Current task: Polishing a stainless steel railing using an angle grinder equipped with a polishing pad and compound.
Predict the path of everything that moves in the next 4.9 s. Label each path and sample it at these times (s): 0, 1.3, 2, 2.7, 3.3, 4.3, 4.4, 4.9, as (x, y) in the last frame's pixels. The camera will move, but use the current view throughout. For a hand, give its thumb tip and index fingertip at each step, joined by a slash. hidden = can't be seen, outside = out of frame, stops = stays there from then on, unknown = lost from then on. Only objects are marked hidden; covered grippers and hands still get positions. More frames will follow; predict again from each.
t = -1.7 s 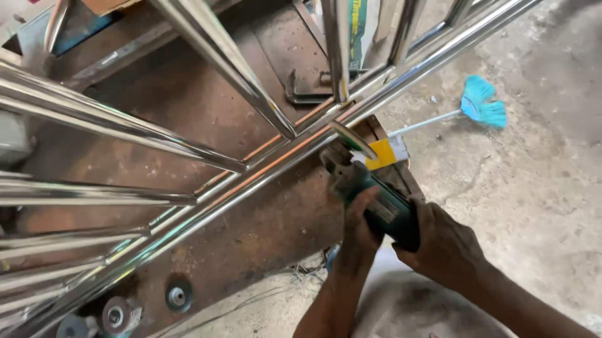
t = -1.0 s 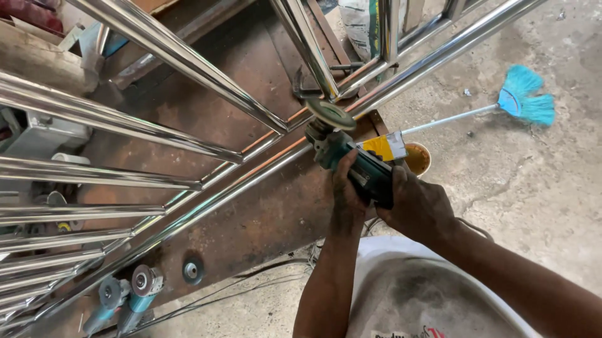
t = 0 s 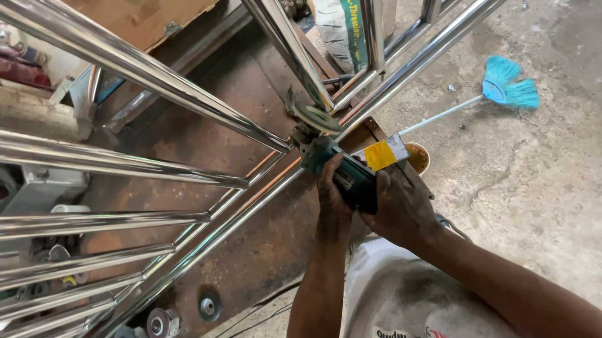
teal angle grinder with green polishing pad: (339, 167) (343, 194) (333, 181) (336, 180) (346, 175) (358, 166) stops
left hand: (339, 155)/(345, 158) (362, 195)/(340, 180) (342, 177)/(326, 174) (349, 185)/(322, 171) (360, 174)/(334, 161) (379, 163)/(354, 156) (375, 169)/(376, 150) (373, 162)/(360, 158)
right hand: (353, 211)/(379, 179) (361, 235)/(375, 236) (355, 213)/(353, 213) (355, 214)/(350, 227) (368, 207)/(363, 214) (377, 192)/(373, 207) (379, 190)/(373, 189) (381, 192)/(374, 198)

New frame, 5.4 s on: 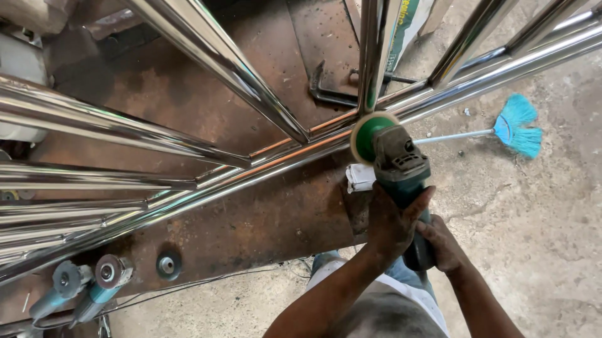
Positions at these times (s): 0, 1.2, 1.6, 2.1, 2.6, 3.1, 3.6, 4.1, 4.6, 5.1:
teal angle grinder with green polishing pad: (404, 186) (370, 188) (374, 188) (382, 194) (356, 188) (361, 190) (366, 195) (368, 201) (381, 188) (373, 182)
left hand: (430, 197)/(407, 175) (371, 204)/(372, 185) (367, 204)/(356, 176) (381, 208)/(360, 186) (352, 200)/(359, 176) (358, 203)/(368, 185) (362, 207)/(372, 183) (361, 228)/(376, 204) (367, 214)/(386, 174) (360, 204)/(383, 175)
right hand: (408, 219)/(406, 228) (377, 229)/(375, 208) (378, 233)/(379, 211) (389, 232)/(385, 215) (357, 235)/(365, 241) (363, 238)/(374, 239) (361, 237)/(377, 236) (363, 260)/(397, 249) (382, 263)/(429, 232) (375, 255)/(414, 230)

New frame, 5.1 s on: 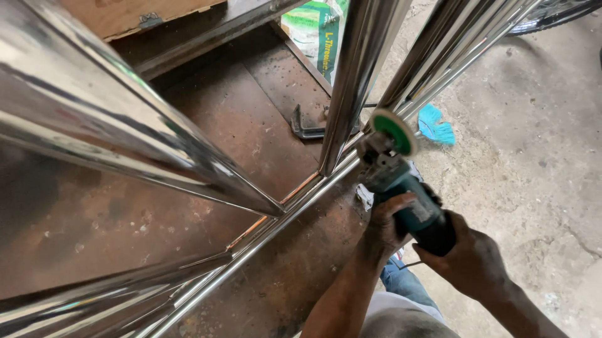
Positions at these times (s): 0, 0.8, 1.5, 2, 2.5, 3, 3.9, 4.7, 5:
teal angle grinder with green polishing pad: (400, 186) (395, 183) (395, 181) (405, 166) (443, 136) (469, 97) (448, 112) (426, 166) (433, 156)
left hand: (413, 203)/(413, 174) (411, 196)/(411, 174) (423, 185)/(418, 174) (435, 166)/(425, 155) (489, 129)/(463, 116) (572, 75)/(518, 47) (527, 104)/(481, 71) (458, 167)/(450, 162) (484, 154)/(466, 141)
right hand: (424, 251)/(446, 214) (422, 250)/(440, 211) (425, 247)/(422, 220) (440, 227)/(430, 200) (492, 203)/(462, 175) (495, 186)/(476, 147) (474, 199)/(458, 161) (445, 216)/(445, 201) (438, 195)/(418, 192)

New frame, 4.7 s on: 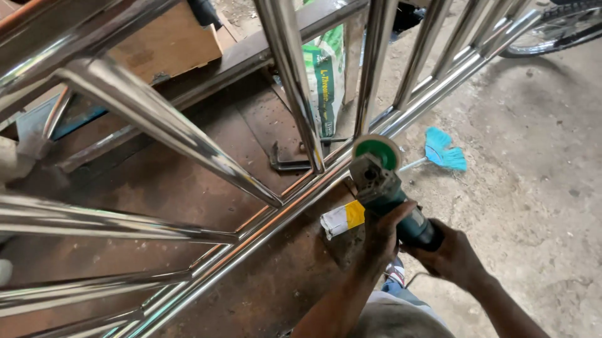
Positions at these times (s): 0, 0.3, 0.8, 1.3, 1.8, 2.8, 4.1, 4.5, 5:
teal angle grinder with green polishing pad: (389, 203) (404, 190) (390, 174) (400, 155) (397, 154) (419, 100) (405, 188) (398, 195) (372, 188)
left hand: (411, 208)/(408, 201) (434, 197)/(421, 182) (436, 181)/(408, 163) (442, 160)/(403, 146) (433, 166)/(393, 148) (481, 107)/(428, 98) (434, 184)/(400, 190) (426, 193)/(410, 196) (392, 176)/(385, 179)
right hand: (412, 254)/(416, 237) (419, 228)/(403, 222) (395, 205)/(376, 199) (409, 184)/(380, 176) (400, 187)/(369, 184) (445, 138)/(409, 131) (424, 196)/(391, 208) (421, 202)/(395, 217) (386, 204)/(380, 239)

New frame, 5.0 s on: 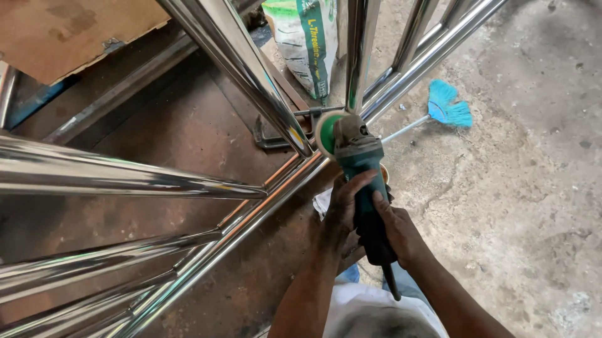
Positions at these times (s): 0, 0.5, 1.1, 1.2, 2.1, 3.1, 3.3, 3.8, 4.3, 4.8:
teal angle grinder with green polishing pad: (363, 178) (398, 203) (429, 195) (428, 193) (432, 189) (373, 178) (375, 178) (378, 177) (388, 179) (386, 185)
polishing compound bar in yellow and white wrapper: (325, 202) (325, 202) (361, 186) (361, 187) (342, 198) stops
left hand: (385, 169)/(377, 171) (394, 221)/(388, 212) (363, 207)/(353, 179) (364, 207)/(353, 179) (417, 210)/(415, 208) (367, 182)/(376, 186) (371, 179)/(379, 181) (374, 179)/(380, 182) (387, 182)/(389, 179) (386, 188)/(387, 184)
right hand: (381, 193)/(374, 230) (421, 223)/(403, 244) (447, 185)/(431, 222) (447, 185)/(432, 222) (447, 206)/(439, 236) (394, 202)/(392, 234) (398, 207)/(397, 236) (396, 204)/(397, 231) (403, 206)/(400, 228) (399, 210)/(393, 225)

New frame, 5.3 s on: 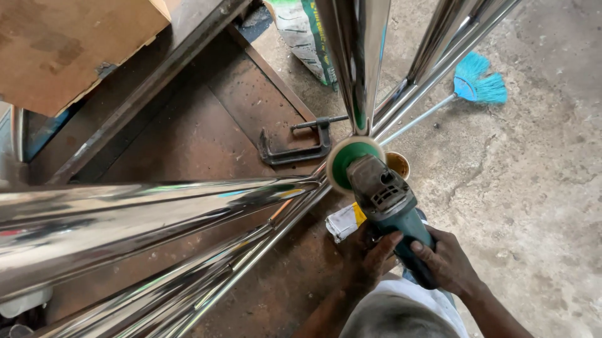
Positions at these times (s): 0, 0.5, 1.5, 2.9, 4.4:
teal angle grinder with green polishing pad: (395, 218) (385, 212) (416, 203) (438, 195) (438, 190)
left hand: (396, 251)/(398, 232) (381, 233)/(387, 224) (444, 225)/(432, 214) (464, 205)/(452, 204) (462, 220)/(452, 208)
right hand: (412, 245)/(407, 243) (404, 239)/(407, 254) (430, 221)/(435, 230) (451, 213)/(447, 233) (479, 211)/(439, 222)

